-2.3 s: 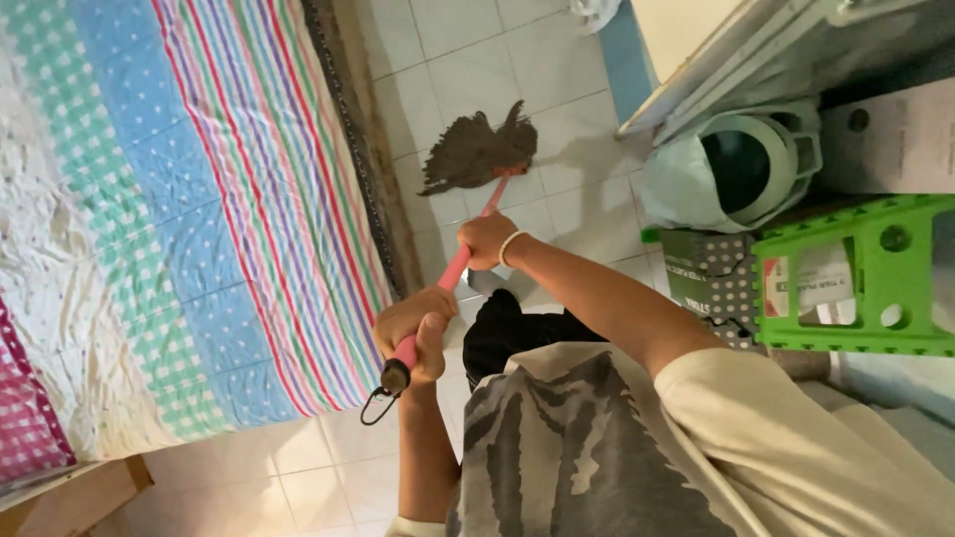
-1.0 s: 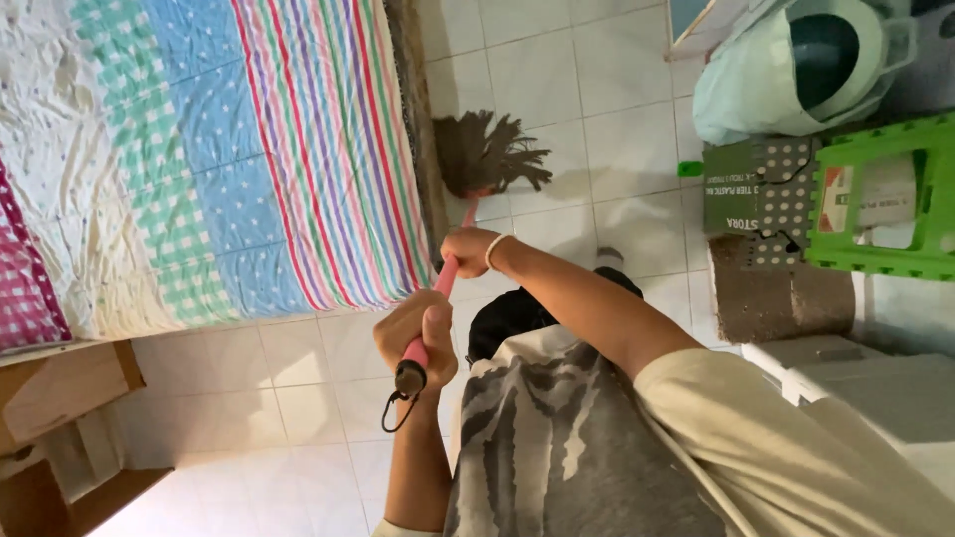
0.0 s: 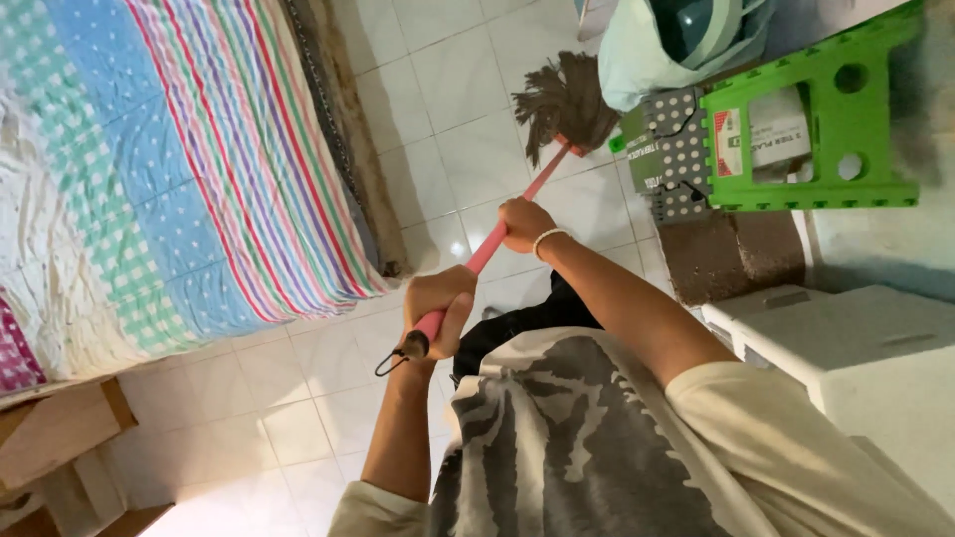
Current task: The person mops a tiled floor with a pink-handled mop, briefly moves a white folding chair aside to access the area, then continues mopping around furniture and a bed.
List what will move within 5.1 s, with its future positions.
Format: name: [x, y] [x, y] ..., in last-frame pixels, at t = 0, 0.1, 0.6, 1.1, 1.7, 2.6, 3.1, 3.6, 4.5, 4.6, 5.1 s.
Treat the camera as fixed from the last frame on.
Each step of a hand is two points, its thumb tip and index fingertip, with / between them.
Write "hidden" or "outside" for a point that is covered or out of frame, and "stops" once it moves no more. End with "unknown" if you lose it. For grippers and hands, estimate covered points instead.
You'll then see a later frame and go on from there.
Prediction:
pink-handled string mop: [537, 183] [507, 214] [391, 364] [520, 375] [632, 458] outside outside outside outside outside outside
left hand: [466, 291]/[450, 330] [447, 334]/[431, 372] [352, 526]/outside outside outside outside outside outside outside outside outside
right hand: [507, 236]/[510, 236] [486, 256]/[488, 258] [414, 379]/[408, 376] [511, 394]/[512, 391] [596, 441]/[598, 442] outside [621, 523]/[618, 515] outside outside outside outside

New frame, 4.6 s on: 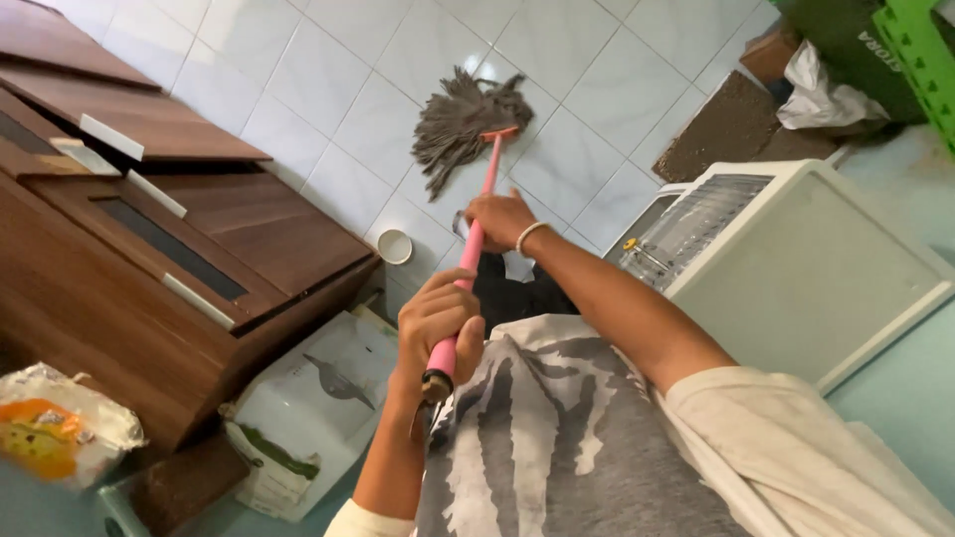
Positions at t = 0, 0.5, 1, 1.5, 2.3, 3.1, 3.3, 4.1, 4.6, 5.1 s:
pink-handled string mop: [489, 179] [577, 228] [358, 279] [294, 301] [497, 222] [390, 389] [387, 424] [545, 410] [452, 484] outside
left hand: [477, 311]/[467, 340] [504, 347]/[482, 373] [335, 438]/[321, 464] [343, 430]/[349, 455] [470, 366]/[455, 393] outside outside outside outside outside
right hand: [479, 238]/[472, 226] [548, 252]/[546, 241] [392, 273]/[385, 267] [357, 323]/[350, 312] [519, 252]/[517, 243] [424, 374]/[424, 371] [429, 418]/[427, 418] [540, 389]/[538, 380] [466, 442]/[467, 445] [434, 529]/[438, 532]

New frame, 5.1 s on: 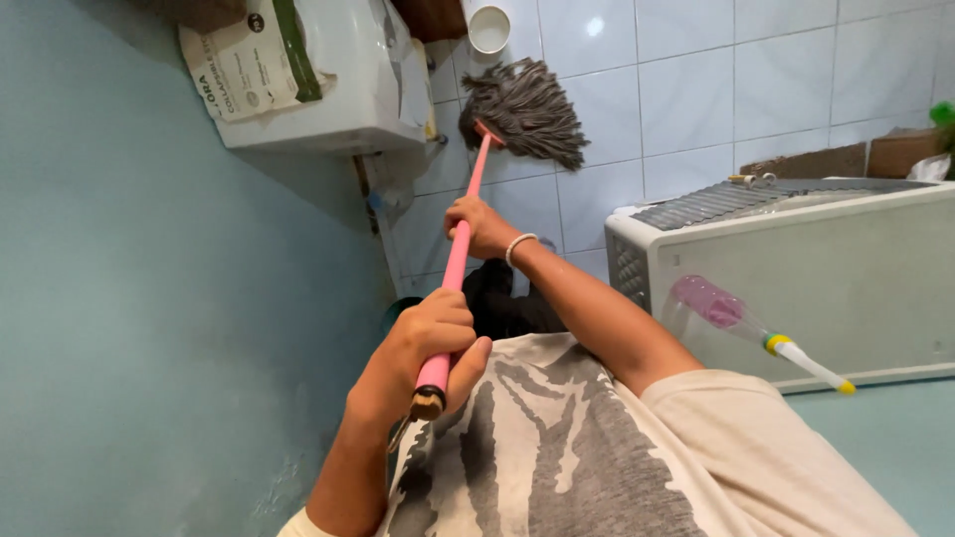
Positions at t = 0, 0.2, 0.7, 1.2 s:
pink-handled string mop: [476, 179] [478, 206] [594, 237] [524, 313]
left hand: [486, 332]/[446, 370] [508, 358]/[482, 406] [586, 398]/[547, 425] [474, 477]/[447, 507]
right hand: [453, 233]/[457, 238] [458, 263]/[467, 265] [554, 284]/[558, 276] [496, 319]/[496, 319]

